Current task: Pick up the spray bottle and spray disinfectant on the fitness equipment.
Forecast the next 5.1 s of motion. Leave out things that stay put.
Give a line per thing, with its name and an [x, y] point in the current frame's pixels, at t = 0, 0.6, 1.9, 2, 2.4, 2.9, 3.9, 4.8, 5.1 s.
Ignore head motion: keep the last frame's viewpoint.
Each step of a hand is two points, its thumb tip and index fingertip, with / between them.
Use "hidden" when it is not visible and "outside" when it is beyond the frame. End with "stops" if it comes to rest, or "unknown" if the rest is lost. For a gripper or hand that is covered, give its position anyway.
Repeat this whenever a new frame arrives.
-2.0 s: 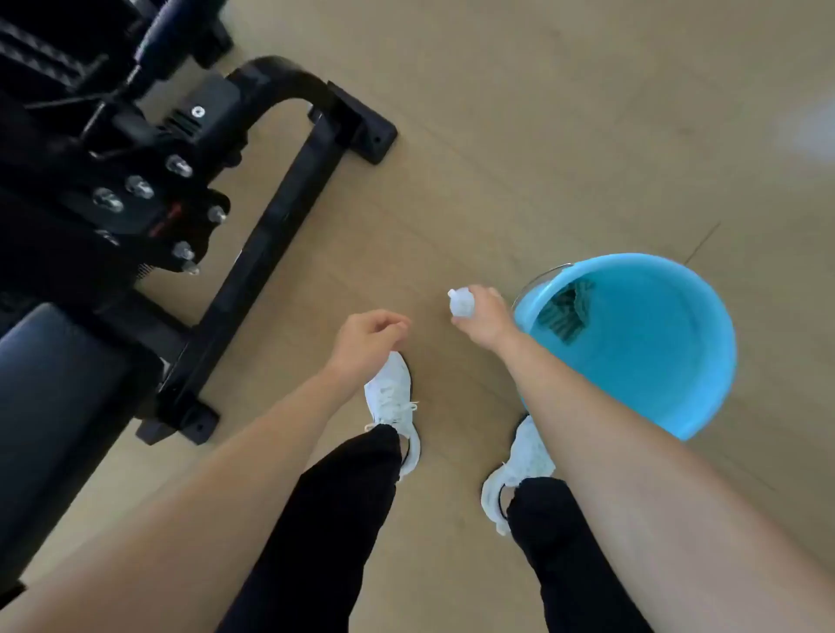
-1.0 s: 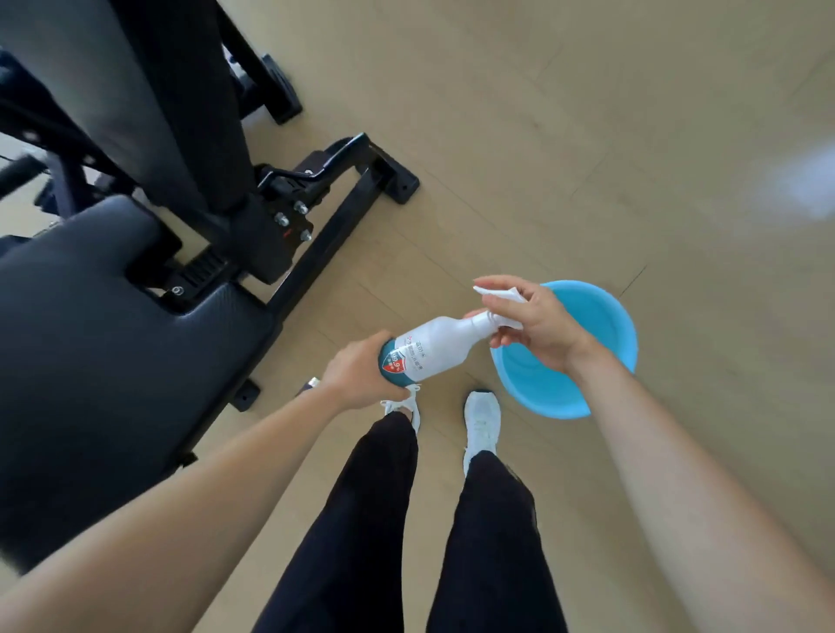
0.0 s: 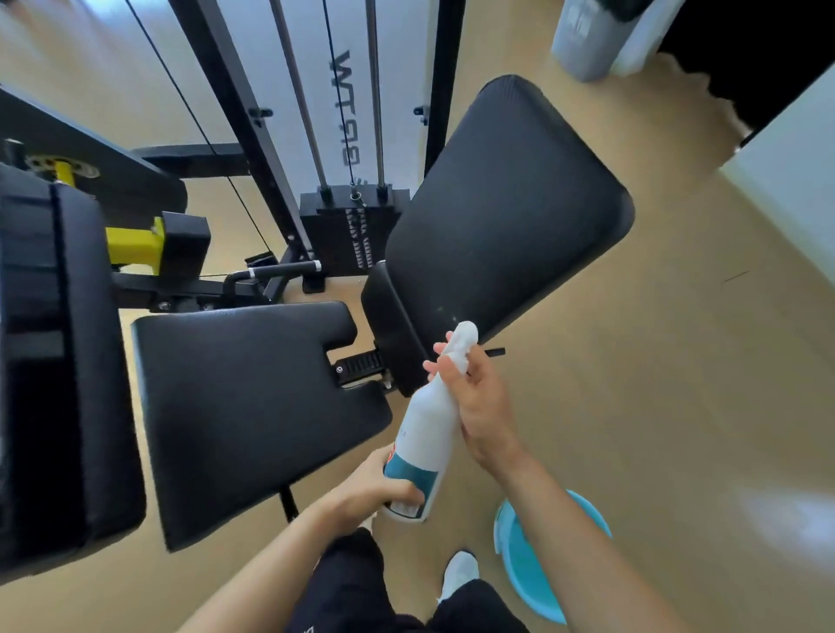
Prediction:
white and teal spray bottle: [428, 428] [391, 363] [419, 389] [412, 396] [387, 402] [381, 392] [326, 399] [350, 481] [373, 530]
left hand: [420, 505]/[424, 474] [375, 421]/[388, 399] [408, 448]/[405, 428] [402, 454]/[400, 439] [383, 445]/[377, 433] [388, 433]/[376, 425] [365, 422]/[352, 426] [392, 517]/[374, 512] [400, 586]/[387, 572]
right hand: [437, 356]/[441, 338] [413, 300]/[419, 295] [451, 318]/[459, 322] [438, 326]/[445, 334] [408, 342]/[414, 349] [390, 336]/[396, 340] [283, 364]/[292, 361] [309, 436]/[322, 435] [349, 471]/[357, 473]

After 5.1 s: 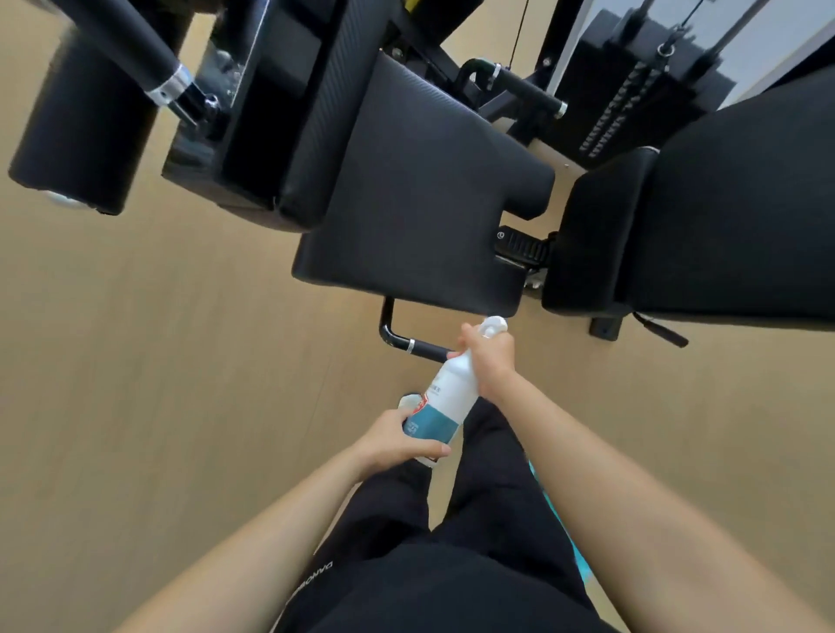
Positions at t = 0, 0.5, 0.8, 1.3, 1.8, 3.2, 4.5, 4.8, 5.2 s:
white and teal spray bottle: [451, 392] [417, 464] [425, 464] [423, 440] [451, 342] [553, 127] [472, 331] [445, 344] [466, 287]
left hand: [449, 451]/[440, 430] [402, 533]/[396, 503] [401, 522]/[396, 501] [404, 499]/[399, 481] [456, 405]/[444, 380] [565, 154]/[538, 159] [496, 419]/[476, 366] [479, 428]/[461, 377] [515, 365]/[489, 326]
right hand: [463, 330]/[468, 337] [437, 396]/[439, 409] [460, 403]/[457, 417] [449, 372]/[447, 388] [444, 269]/[457, 275] [551, 82]/[559, 84] [450, 260]/[460, 270] [396, 264]/[404, 264] [396, 205]/[413, 207]

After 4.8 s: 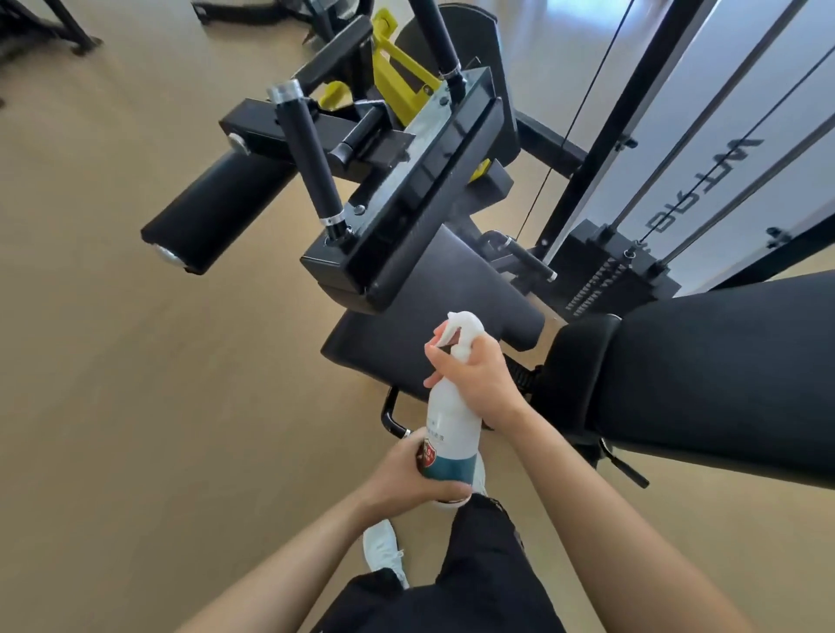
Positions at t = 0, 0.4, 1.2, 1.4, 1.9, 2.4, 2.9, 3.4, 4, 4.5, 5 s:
white and teal spray bottle: [453, 414] [475, 374] [534, 273] [540, 265] [508, 197] [512, 140] [491, 232] [410, 308] [340, 360] [261, 374] [169, 306]
left hand: [468, 492]/[457, 450] [503, 441]/[486, 409] [543, 326]/[519, 309] [547, 316]/[523, 301] [516, 259]/[490, 241] [527, 190]/[507, 194] [533, 302]/[508, 274] [438, 389]/[421, 354] [343, 436]/[334, 398] [251, 447]/[263, 405] [143, 335]/[167, 349]
right hand: [432, 345]/[436, 347] [440, 309]/[449, 313] [529, 202]/[535, 208] [543, 192]/[548, 204] [507, 105]/[519, 117] [490, 45]/[501, 55] [435, 160]/[448, 168] [366, 220]/[383, 240] [319, 256]/[335, 266] [238, 293]/[264, 277] [180, 255]/[185, 250]

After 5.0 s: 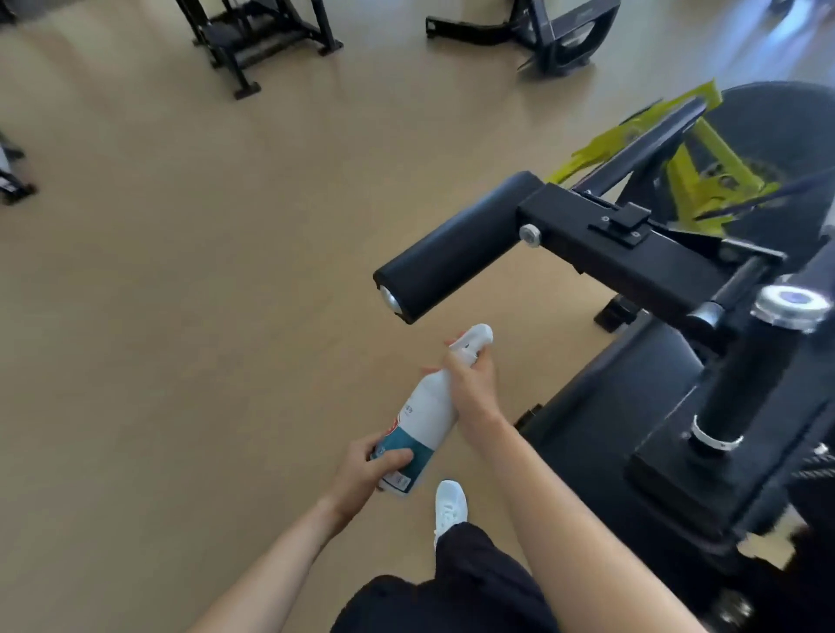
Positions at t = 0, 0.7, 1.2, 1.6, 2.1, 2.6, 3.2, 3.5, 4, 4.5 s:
white and teal spray bottle: [429, 412] [425, 307] [438, 282] [452, 267] [439, 251] [404, 271] [415, 266] [387, 301] [392, 297] [424, 258]
black cylindrical leg roller pad: [457, 248] [457, 248] [456, 227] [458, 226] [457, 223] [455, 225] [455, 221] [454, 221] [453, 211] [453, 214]
left hand: [411, 453]/[413, 456] [396, 297]/[401, 298] [406, 269]/[408, 252] [409, 254]/[408, 250] [409, 255]/[422, 244] [409, 238]/[412, 249] [402, 245]/[416, 246] [408, 245]/[417, 252] [410, 239]/[424, 239] [408, 238]/[416, 243]
right hand: [450, 355]/[453, 347] [430, 252]/[433, 260] [449, 233]/[450, 242] [470, 221]/[472, 228] [466, 212]/[466, 223] [443, 236]/[444, 248] [450, 226]/[452, 237] [414, 264]/[421, 270] [423, 261]/[427, 267] [456, 218]/[457, 230]

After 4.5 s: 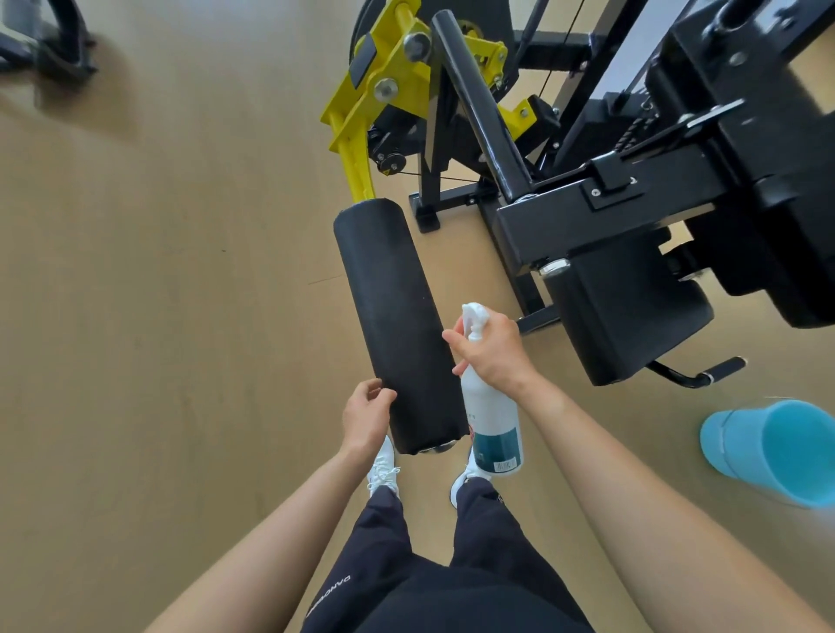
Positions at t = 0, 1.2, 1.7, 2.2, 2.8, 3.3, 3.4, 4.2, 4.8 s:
white and teal spray bottle: [489, 394] [509, 491] [520, 510] [558, 498] [570, 503] [699, 562] [749, 584] outside outside
black cylindrical leg roller pad: [399, 324] [398, 322] [417, 330] [439, 350] [457, 356] [471, 366] [471, 366] hidden hidden
left hand: [389, 393]/[388, 383] [414, 420]/[400, 389] [420, 436]/[419, 391] [417, 470]/[412, 437] [441, 473]/[434, 422] [582, 483]/[560, 448] [669, 510]/[653, 486] outside outside
right hand: [447, 329]/[462, 336] [475, 418]/[490, 419] [472, 435]/[489, 437] [511, 425]/[527, 434] [523, 431]/[539, 441] [676, 484]/[684, 490] [741, 499]/[745, 510] outside outside

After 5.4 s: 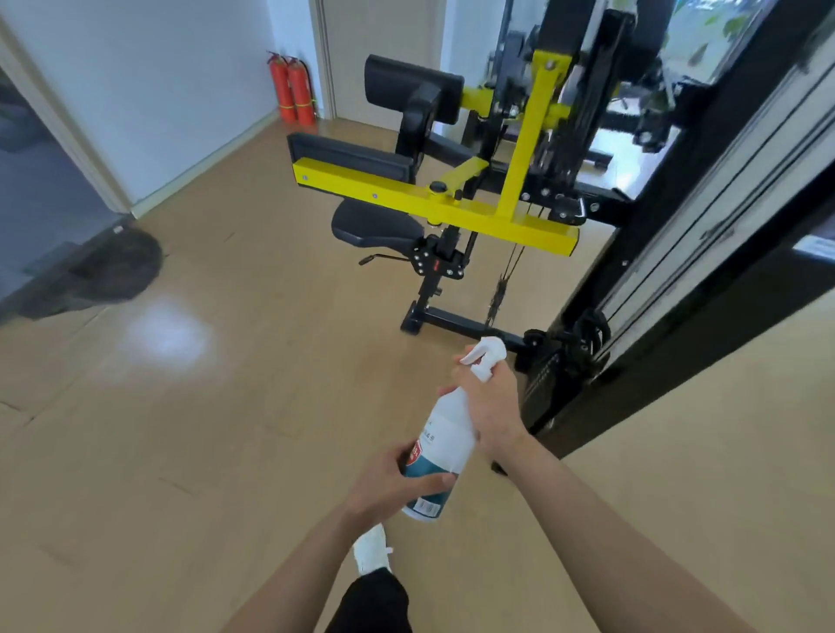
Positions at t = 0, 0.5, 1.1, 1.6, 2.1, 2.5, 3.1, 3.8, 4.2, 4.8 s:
white and teal spray bottle: [447, 432] [375, 220] [354, 156] [315, 108] [333, 119] [339, 126] [334, 99] [349, 103] [378, 91] [341, 92]
left hand: [452, 481]/[444, 460] [373, 244]/[371, 243] [347, 169]/[346, 174] [296, 104]/[308, 111] [312, 109]/[327, 126] [318, 120]/[333, 136] [314, 97]/[329, 113] [330, 92]/[343, 111] [360, 86]/[368, 94] [321, 94]/[336, 110]
right hand: [455, 373]/[458, 364] [388, 176]/[393, 172] [372, 121]/[377, 121] [353, 92]/[354, 94] [371, 109]/[367, 116] [373, 118]/[370, 127] [361, 86]/[359, 96] [381, 98]/[380, 109] [412, 77]/[414, 96] [365, 74]/[364, 81]

